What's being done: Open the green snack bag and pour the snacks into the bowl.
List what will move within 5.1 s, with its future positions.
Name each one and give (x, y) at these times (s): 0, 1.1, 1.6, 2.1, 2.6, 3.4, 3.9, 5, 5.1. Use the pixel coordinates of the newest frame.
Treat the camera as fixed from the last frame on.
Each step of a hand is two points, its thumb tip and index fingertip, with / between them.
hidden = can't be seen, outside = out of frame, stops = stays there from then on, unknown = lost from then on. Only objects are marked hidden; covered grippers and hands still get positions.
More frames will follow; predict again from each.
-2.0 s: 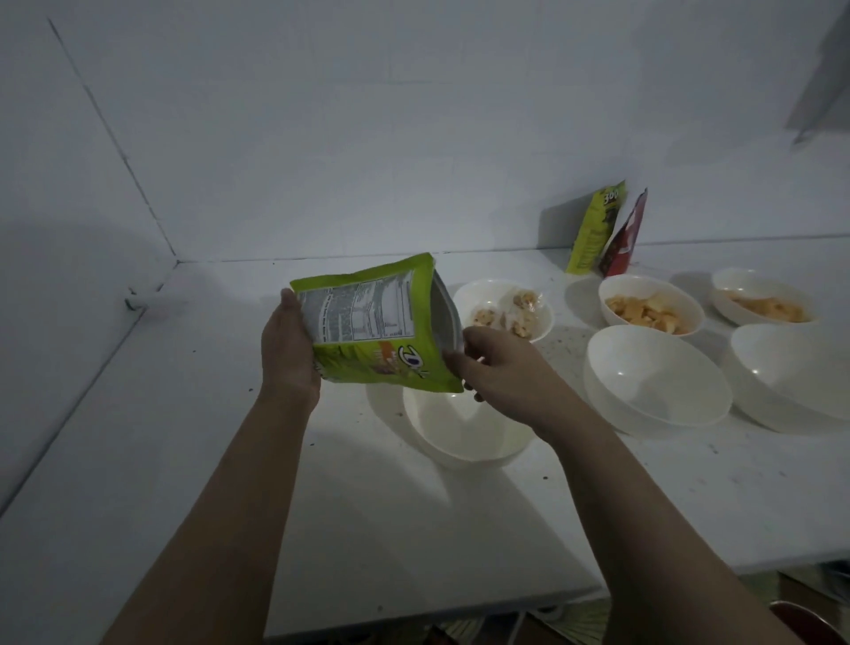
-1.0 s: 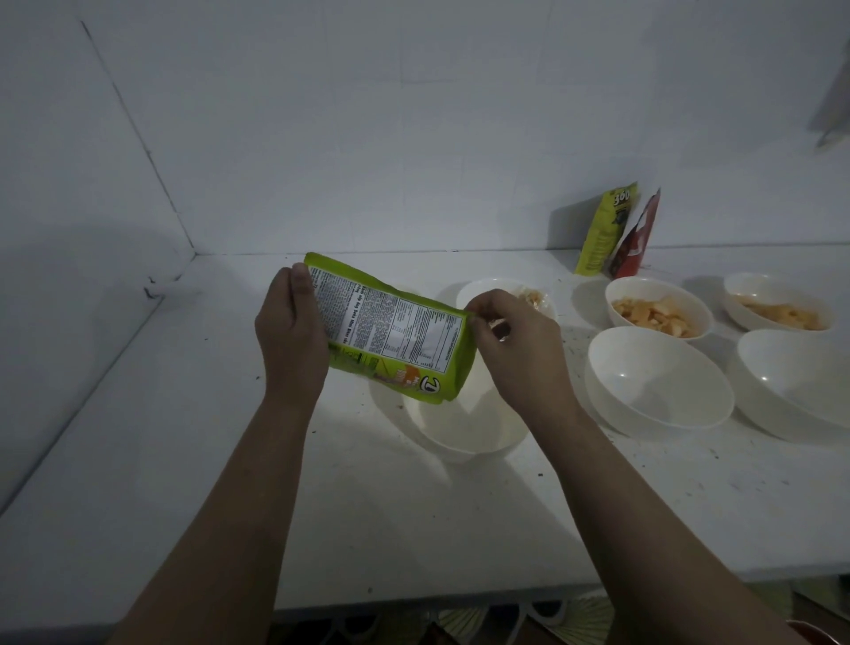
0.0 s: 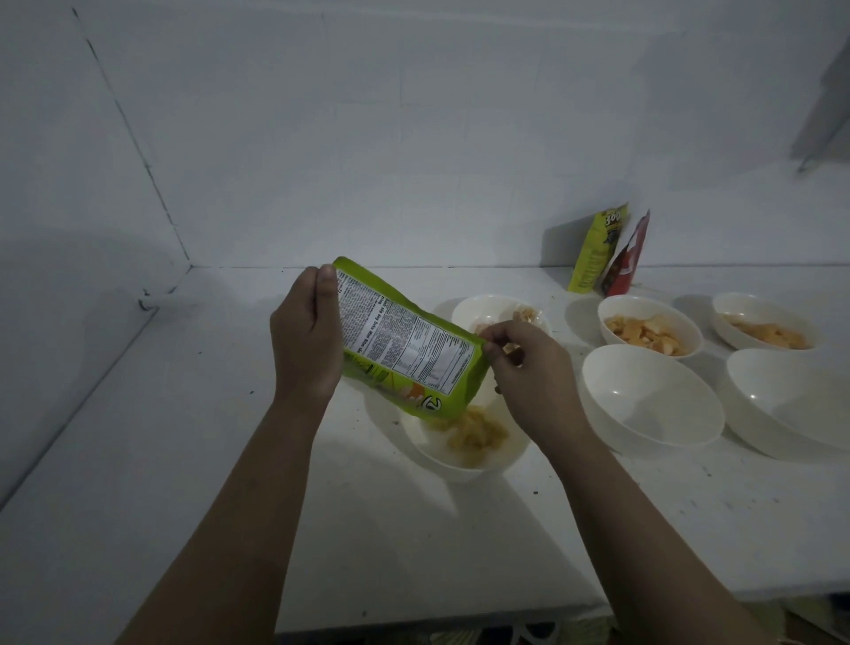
green snack bag: (405, 342) (401, 337) (417, 341) (460, 332) (470, 348) (425, 306) (601, 300) outside outside
left hand: (324, 269)/(329, 311) (320, 261)/(324, 303) (371, 270)/(376, 293) (438, 305)/(435, 288) (443, 310)/(441, 295) (392, 298)/(399, 282) (469, 340)/(465, 335) outside outside
right hand: (489, 344)/(476, 342) (491, 341)/(478, 335) (448, 305)/(434, 308) (530, 308)/(508, 290) (524, 307)/(512, 308) (456, 381)/(463, 368) (624, 407)/(628, 393) outside outside

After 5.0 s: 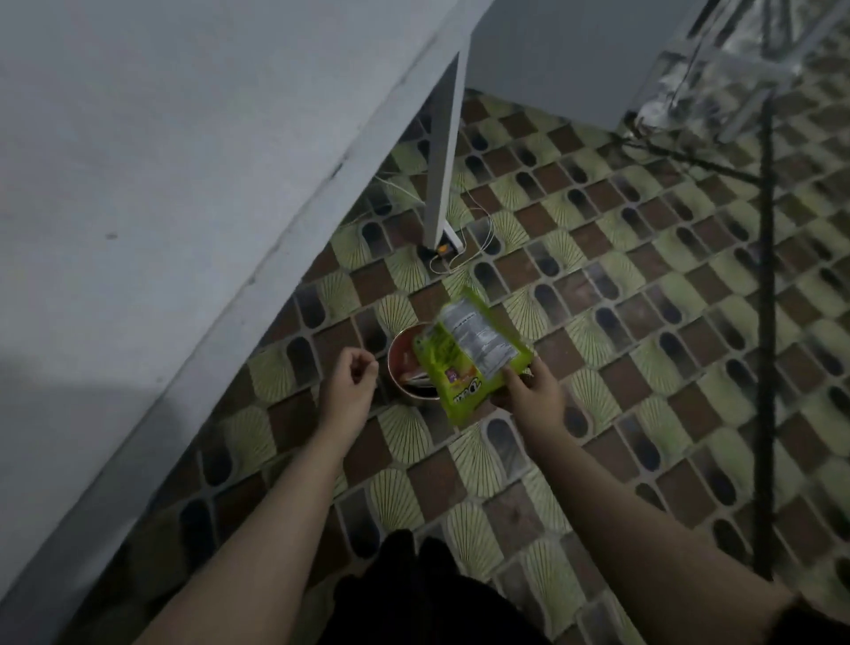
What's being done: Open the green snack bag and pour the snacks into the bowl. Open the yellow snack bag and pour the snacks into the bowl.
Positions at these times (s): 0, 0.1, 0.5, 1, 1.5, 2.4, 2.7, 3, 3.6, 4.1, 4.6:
green snack bag: (470, 355) (461, 360) (426, 373) (416, 362) stops
yellow and blue snack bag: outside outside outside outside outside outside outside hidden hidden (12, 1) (85, 3)
left hand: (374, 362)/(376, 363) (382, 360)/(384, 360) (387, 356)/(389, 356) (362, 210)/(371, 208) outside outside outside outside unknown
right hand: (505, 366)/(501, 357) (489, 369)/(487, 366) (449, 369)/(446, 370) (449, 220)/(430, 217) outside outside outside unknown

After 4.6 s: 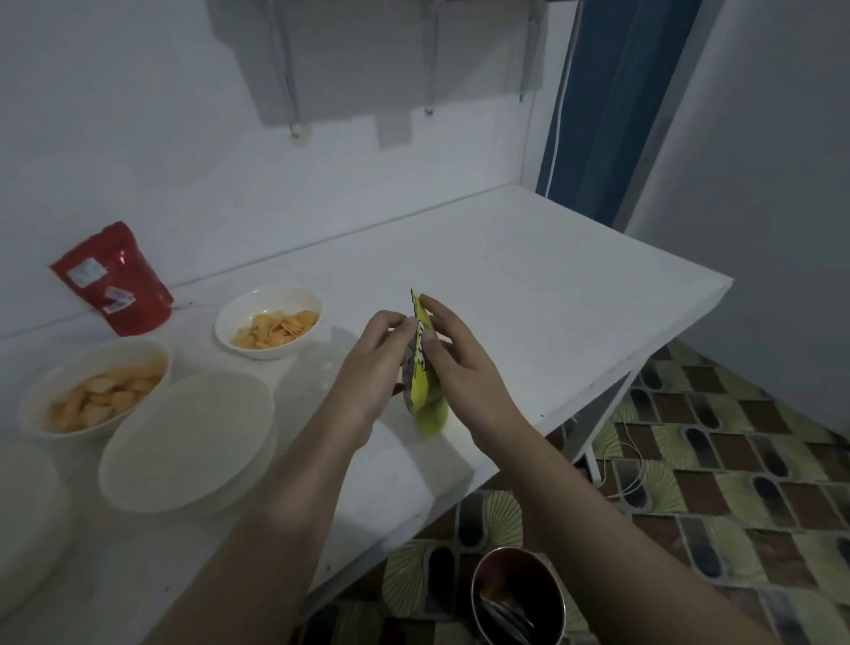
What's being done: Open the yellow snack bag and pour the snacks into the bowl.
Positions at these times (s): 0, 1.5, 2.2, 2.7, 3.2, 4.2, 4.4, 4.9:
yellow and blue snack bag: (424, 364) (453, 353) (443, 354) (437, 351) (409, 336) (331, 283) (266, 274) outside
left hand: (413, 316)/(425, 330) (426, 324)/(437, 341) (426, 321)/(419, 345) (400, 315)/(399, 338) (370, 320)/(386, 337) (270, 285)/(300, 280) (210, 282)/(244, 268) outside
right hand: (426, 332)/(419, 298) (454, 324)/(465, 348) (439, 328)/(451, 348) (463, 305)/(467, 324) (437, 296)/(439, 316) (381, 272)/(377, 283) (326, 284)/(334, 299) (57, 363)/(18, 361)

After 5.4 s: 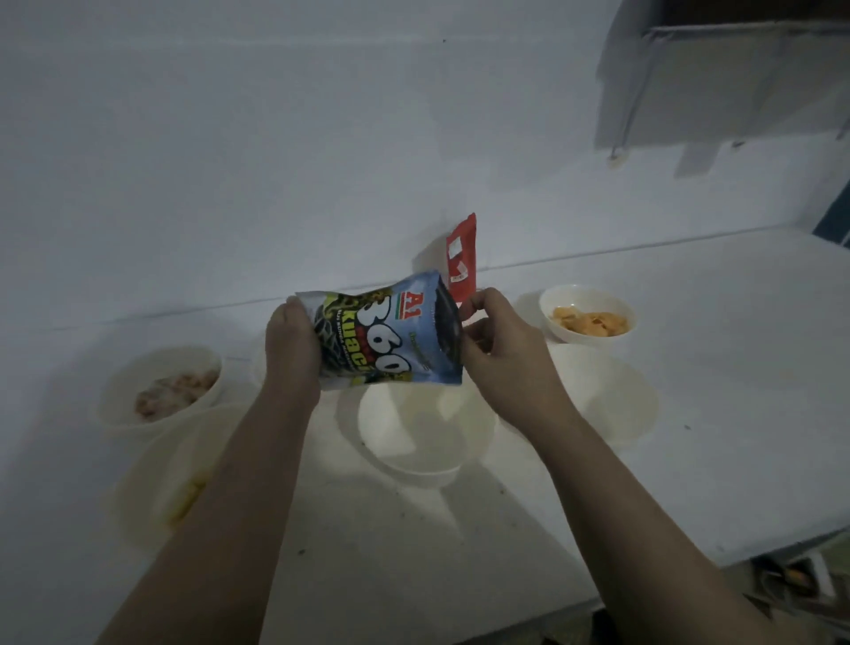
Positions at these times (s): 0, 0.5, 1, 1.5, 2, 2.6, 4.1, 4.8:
yellow and blue snack bag: (385, 332) (332, 357) (336, 361) (340, 367) (353, 370) (363, 372) (371, 372) (370, 373)
left hand: (291, 294)/(318, 298) (249, 298)/(271, 320) (258, 290)/(270, 317) (261, 291)/(273, 317) (274, 289)/(283, 317) (283, 290)/(292, 318) (305, 286)/(312, 310) (306, 288)/(312, 311)
right hand: (461, 331)/(460, 319) (402, 323)/(400, 323) (414, 343)/(412, 353) (418, 352)/(419, 361) (432, 356)/(432, 366) (443, 359)/(447, 369) (450, 363)/(446, 364) (446, 368)/(440, 365)

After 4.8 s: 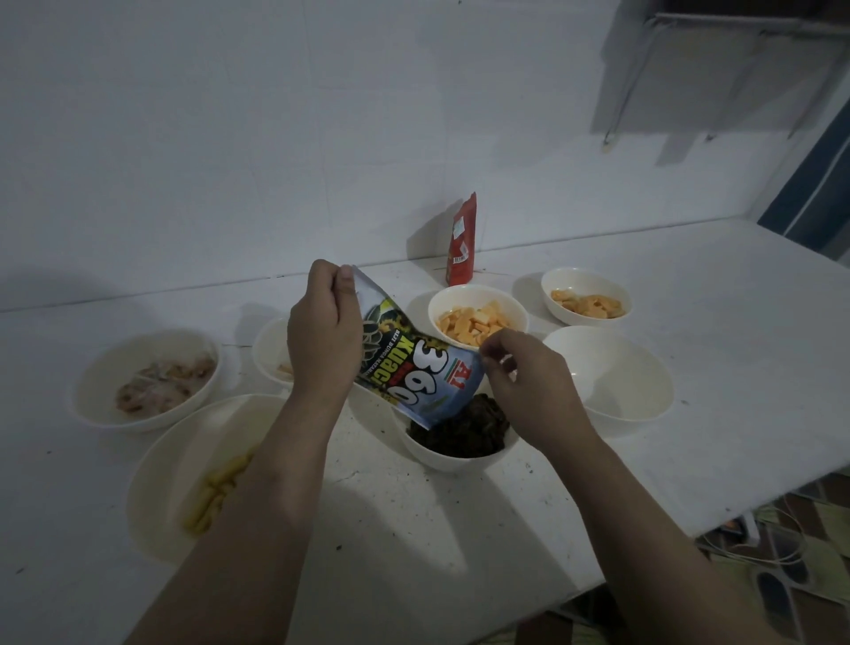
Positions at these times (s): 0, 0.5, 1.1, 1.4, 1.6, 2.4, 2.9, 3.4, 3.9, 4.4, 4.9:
yellow and blue snack bag: (409, 359) (403, 362) (452, 353) (471, 339) (472, 338) (465, 352) (466, 338) (474, 336) (448, 343) (420, 301) (558, 294)
left hand: (343, 267)/(346, 293) (350, 278)/(358, 303) (413, 288)/(423, 287) (446, 271)/(445, 268) (442, 269)/(448, 274) (460, 306)/(446, 291) (451, 330)/(447, 304) (449, 340)/(450, 320) (414, 289)/(425, 279) (359, 282)/(363, 277) (496, 316)/(492, 336)
right hand: (485, 353)/(476, 350) (408, 302)/(404, 324) (500, 310)/(476, 311) (529, 285)/(501, 275) (529, 286)/(505, 266) (493, 312)/(485, 309) (510, 292)/(490, 292) (516, 286)/(498, 289) (446, 347)/(448, 336) (481, 334)/(483, 327) (634, 344)/(633, 330)

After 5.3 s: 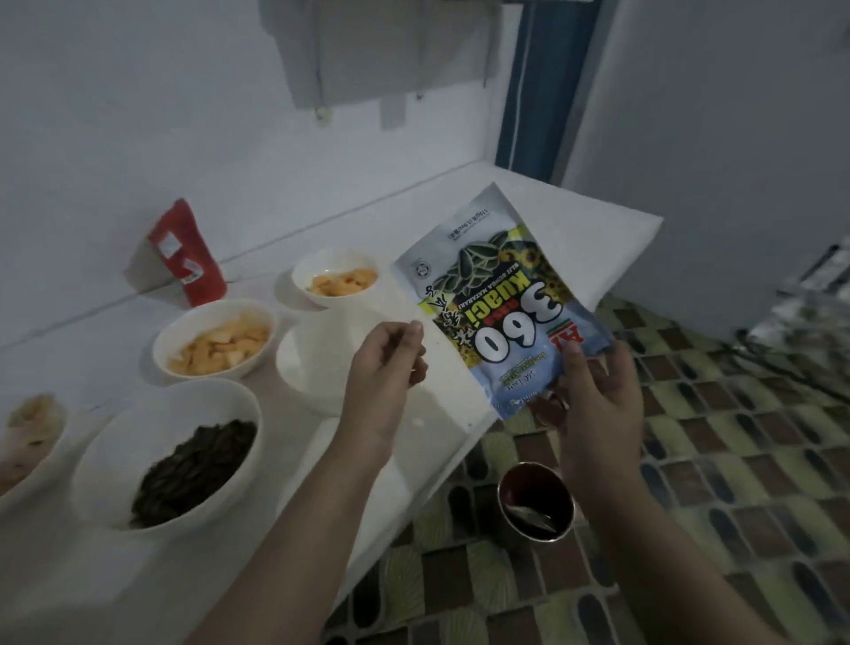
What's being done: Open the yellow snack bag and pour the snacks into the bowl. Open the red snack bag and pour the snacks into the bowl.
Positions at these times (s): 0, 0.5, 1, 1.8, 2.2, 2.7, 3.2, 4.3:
yellow and blue snack bag: (501, 301) (659, 430) (577, 503) (533, 512) stops
red snack bag: (187, 254) (187, 254) (187, 254) (187, 254) (187, 254) (187, 254) (187, 254) (271, 158)
left hand: (416, 325)/(420, 340) (573, 420)/(588, 434) (524, 474)/(534, 480) (563, 440)/(573, 446) (569, 310)/(593, 314) (188, 267)/(212, 264) (172, 250)/(147, 257) (246, 143)/(246, 137)
right hand: (570, 344)/(566, 331) (723, 468)/(714, 460) (602, 526)/(601, 523) (601, 459)/(595, 454) (641, 301)/(622, 303) (304, 227)/(281, 238) (201, 194)/(191, 198) (326, 131)/(309, 144)

